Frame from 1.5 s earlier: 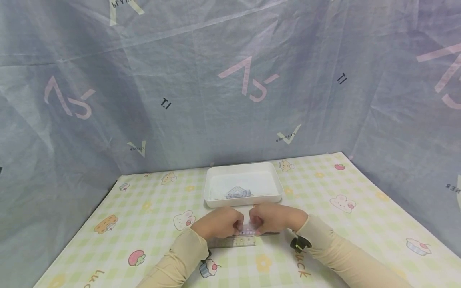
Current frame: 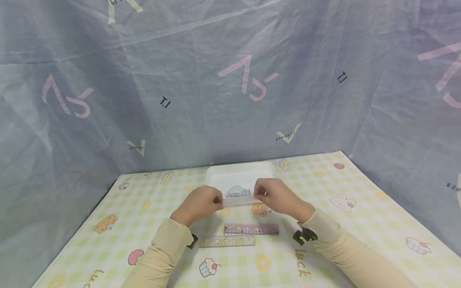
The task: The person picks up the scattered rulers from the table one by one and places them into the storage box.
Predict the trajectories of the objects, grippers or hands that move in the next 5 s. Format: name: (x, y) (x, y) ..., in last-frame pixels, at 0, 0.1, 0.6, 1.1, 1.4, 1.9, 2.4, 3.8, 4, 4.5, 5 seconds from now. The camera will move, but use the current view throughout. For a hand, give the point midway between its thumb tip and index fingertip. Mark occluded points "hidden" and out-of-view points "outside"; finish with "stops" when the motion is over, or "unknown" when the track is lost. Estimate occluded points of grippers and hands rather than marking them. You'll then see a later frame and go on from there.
thin transparent ruler: (239, 203) (238, 200) (240, 191) (240, 187) (240, 190) (241, 195) (241, 196) hidden hidden hidden hidden
left hand: (223, 207) (221, 205) (220, 193) (224, 198) (226, 202) (228, 203) (228, 203) (232, 203) (236, 210) (235, 227) (237, 233)
right hand: (256, 198) (257, 196) (260, 190) (261, 190) (259, 193) (259, 195) (260, 197) (258, 195) (254, 203) (262, 229) (264, 231)

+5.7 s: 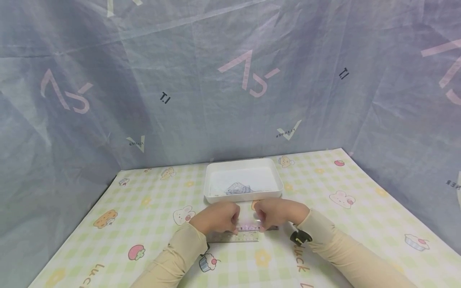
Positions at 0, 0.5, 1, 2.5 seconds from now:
purple patterned ruler: (250, 227) (249, 227) (249, 227) (238, 172)
left hand: (236, 229) (237, 229) (236, 228) (223, 172)
right hand: (263, 227) (262, 227) (262, 227) (255, 172)

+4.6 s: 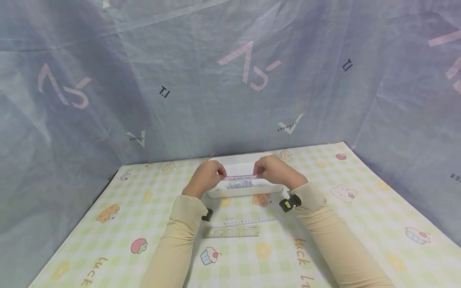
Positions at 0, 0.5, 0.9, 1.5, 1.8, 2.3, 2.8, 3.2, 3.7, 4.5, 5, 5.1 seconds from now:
left hand: (225, 178) (227, 180) (228, 179) (233, 183) (238, 195) (239, 209) (236, 218) (235, 221) (234, 221) (234, 216) (238, 220) (238, 218)
right hand: (257, 177) (255, 179) (253, 178) (249, 186) (247, 198) (251, 209) (262, 212) (264, 216) (262, 217) stops

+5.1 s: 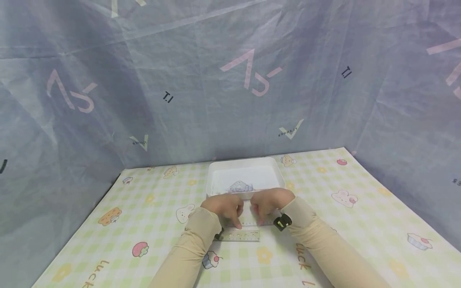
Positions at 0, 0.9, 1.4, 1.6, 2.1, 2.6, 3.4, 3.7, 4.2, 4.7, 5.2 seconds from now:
clear ruler with small printed marks: (250, 223) (250, 219) (250, 219) (250, 219) (250, 215) (249, 197) (246, 181) (245, 177) (244, 174) (244, 179) (244, 186)
left hand: (239, 222) (240, 218) (240, 220) (240, 219) (239, 219) (239, 201) (233, 182) (232, 178) (229, 176) (229, 181) (230, 188)
right hand: (260, 221) (259, 217) (259, 218) (259, 218) (263, 210) (264, 200) (262, 184) (263, 178) (264, 175) (262, 179) (261, 184)

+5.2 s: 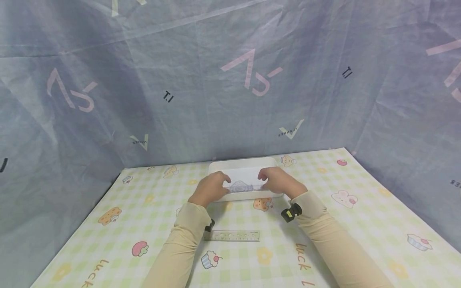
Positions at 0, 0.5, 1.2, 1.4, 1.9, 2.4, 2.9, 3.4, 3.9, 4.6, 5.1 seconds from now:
yellow-green patterned ruler: (232, 236) (232, 236) (232, 236) (232, 236) (232, 236) (232, 236) (229, 236) (233, 234) (237, 222) (238, 215) (238, 208)
left hand: (230, 188) (231, 188) (233, 191) (233, 195) (229, 208) (228, 210) (227, 211) (226, 212) (224, 220) (222, 216) (222, 205)
right hand: (261, 184) (259, 185) (255, 186) (253, 192) (250, 223) (240, 240) (235, 249) (242, 232) (248, 223) (252, 214) (258, 204)

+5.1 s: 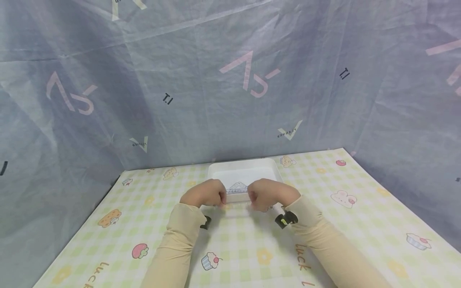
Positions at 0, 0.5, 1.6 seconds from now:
yellow-green patterned ruler: (237, 209) (237, 188) (238, 185)
left hand: (222, 205) (223, 187) (224, 183)
right hand: (257, 204) (255, 185) (253, 184)

